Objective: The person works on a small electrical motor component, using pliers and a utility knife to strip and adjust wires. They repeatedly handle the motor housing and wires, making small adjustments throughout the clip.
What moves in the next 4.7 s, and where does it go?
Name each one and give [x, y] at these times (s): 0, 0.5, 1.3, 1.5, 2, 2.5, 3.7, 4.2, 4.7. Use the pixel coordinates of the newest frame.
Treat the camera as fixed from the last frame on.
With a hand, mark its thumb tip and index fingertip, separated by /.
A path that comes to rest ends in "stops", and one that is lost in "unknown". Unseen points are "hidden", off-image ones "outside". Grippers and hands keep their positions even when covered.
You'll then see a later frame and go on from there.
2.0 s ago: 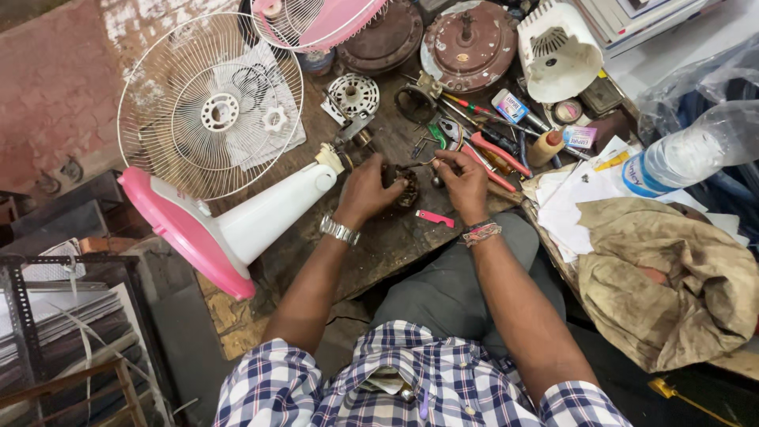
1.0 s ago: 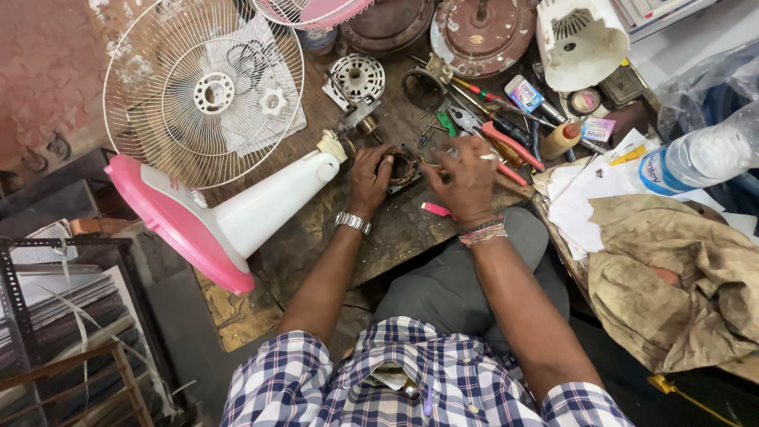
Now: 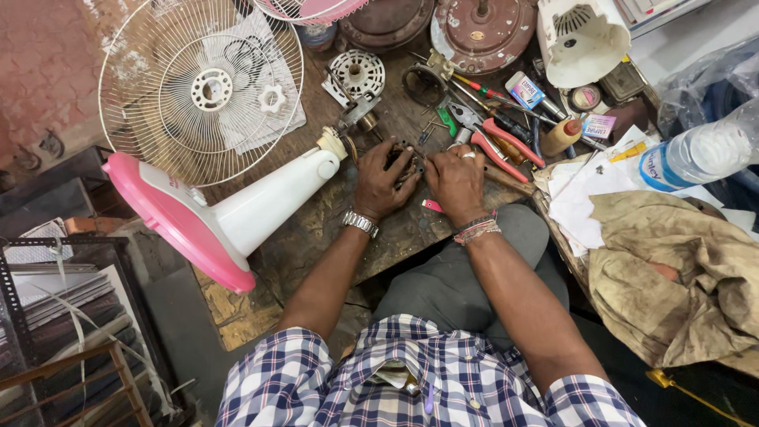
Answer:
left hand: [416, 176]/[410, 147] [416, 177]/[404, 164] [417, 177]/[400, 168] [418, 179]/[399, 170] [418, 182]/[401, 171] [418, 182]/[400, 171] [429, 191]/[425, 189] [412, 193]/[408, 195] [429, 179]/[430, 178]
right hand: [425, 163]/[431, 160] [427, 163]/[433, 162] [435, 156]/[445, 148] [435, 157]/[442, 149] [441, 152]/[447, 146] [444, 156]/[453, 158] [441, 167]/[445, 167] [442, 165]/[447, 168] [434, 175]/[437, 175]

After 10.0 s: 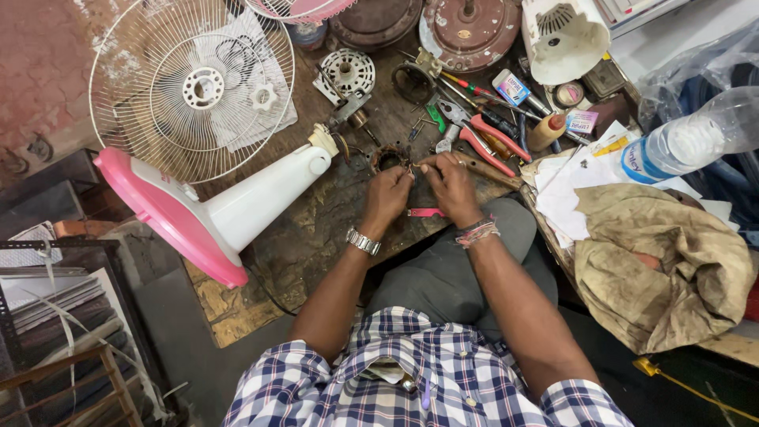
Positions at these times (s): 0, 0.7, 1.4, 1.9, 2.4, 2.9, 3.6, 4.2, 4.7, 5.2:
red-handled pliers: [474, 130] [474, 130] [474, 130] [474, 130] [474, 130] [469, 127] [458, 191] [409, 202] stops
left hand: [411, 173]/[407, 180] [408, 173]/[409, 184] [406, 173]/[408, 183] [407, 174]/[406, 186] [406, 174]/[405, 181] [411, 179]/[398, 178] [390, 166]/[387, 165] [385, 155]/[381, 153] stops
right hand: [424, 168]/[424, 164] [422, 154]/[423, 154] [413, 161]/[414, 155] [416, 153]/[416, 149] [425, 155]/[428, 139] [482, 155]/[486, 139] [447, 214]/[440, 203] [416, 231]/[407, 219] [410, 225]/[403, 218] [405, 229]/[395, 212]

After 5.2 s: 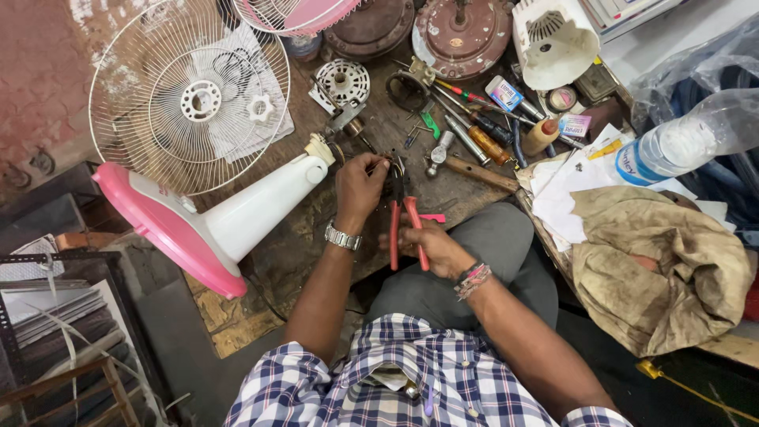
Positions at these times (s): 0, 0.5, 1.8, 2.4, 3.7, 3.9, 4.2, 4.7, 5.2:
red-handled pliers: [402, 208] [402, 212] [398, 212] [403, 211] [399, 211] [399, 209] [404, 210] [421, 214] [484, 123]
left hand: [386, 161]/[382, 160] [387, 162]/[382, 159] [380, 157]/[381, 165] [384, 153]/[382, 163] [382, 164]/[379, 163] [383, 163]/[379, 163] [386, 162]/[382, 163] [384, 161]/[380, 162] [395, 180]/[396, 177]
right hand: [404, 234]/[394, 217] [403, 236]/[394, 224] [398, 236]/[390, 224] [403, 237]/[394, 212] [399, 233]/[391, 216] [401, 230]/[391, 213] [402, 229]/[395, 214] [427, 229]/[411, 214] [479, 161]/[488, 132]

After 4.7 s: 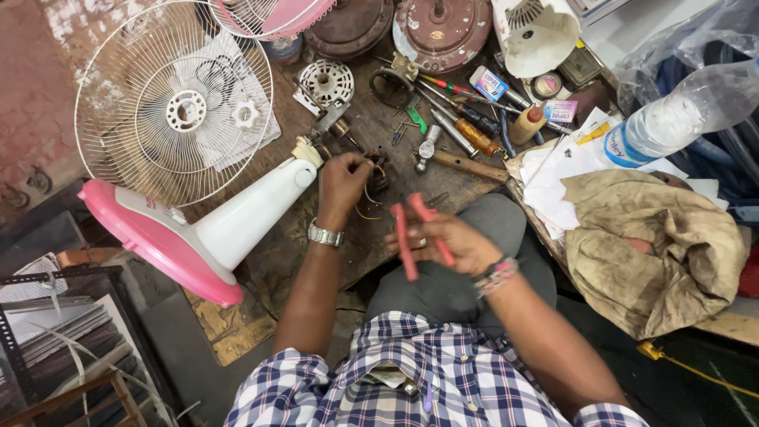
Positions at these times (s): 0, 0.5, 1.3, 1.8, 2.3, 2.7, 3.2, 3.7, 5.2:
red-handled pliers: [408, 213] [465, 118] [462, 124] stops
left hand: [369, 163]/[366, 164] [382, 181]/[383, 178] [382, 180]/[384, 176] [386, 179]/[391, 179] [386, 179]/[388, 174] [386, 177]/[382, 156] [396, 172]/[392, 166] [397, 162]/[393, 160] [361, 171]/[358, 169]
right hand: [416, 228]/[399, 214] [464, 157]/[470, 127] [405, 170]/[399, 164] [402, 187]/[404, 177] [402, 186]/[393, 172] [396, 193]/[391, 171] [408, 174]/[409, 167] [407, 174]/[406, 167] [400, 186]/[405, 179]

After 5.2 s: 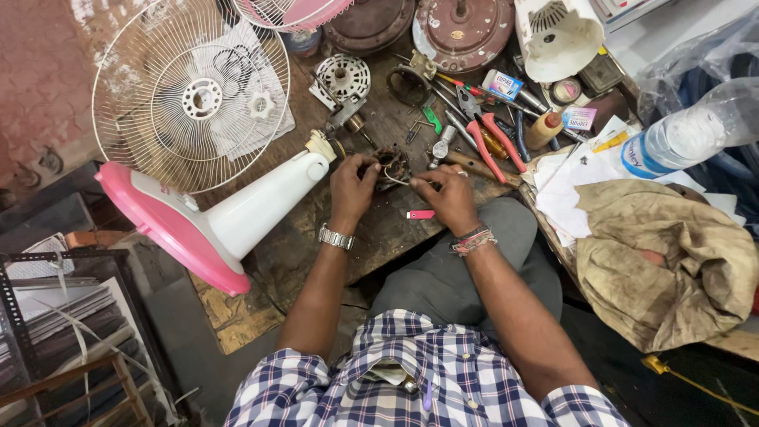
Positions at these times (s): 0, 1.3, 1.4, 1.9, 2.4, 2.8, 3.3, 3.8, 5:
left hand: [376, 167]/[372, 164] [410, 198]/[410, 184] [418, 193]/[418, 185] [424, 186]/[424, 188] [420, 183]/[419, 186] [417, 183]/[417, 187] [406, 186]/[407, 188] [389, 178]/[391, 182] [403, 181]/[401, 180]
right hand: [414, 184]/[419, 178] [427, 175]/[429, 173] [427, 175]/[428, 172] [423, 176]/[423, 176] [424, 178]/[422, 172] [423, 180]/[423, 173] [437, 166]/[438, 162] [438, 164]/[441, 160] [421, 176]/[425, 173]

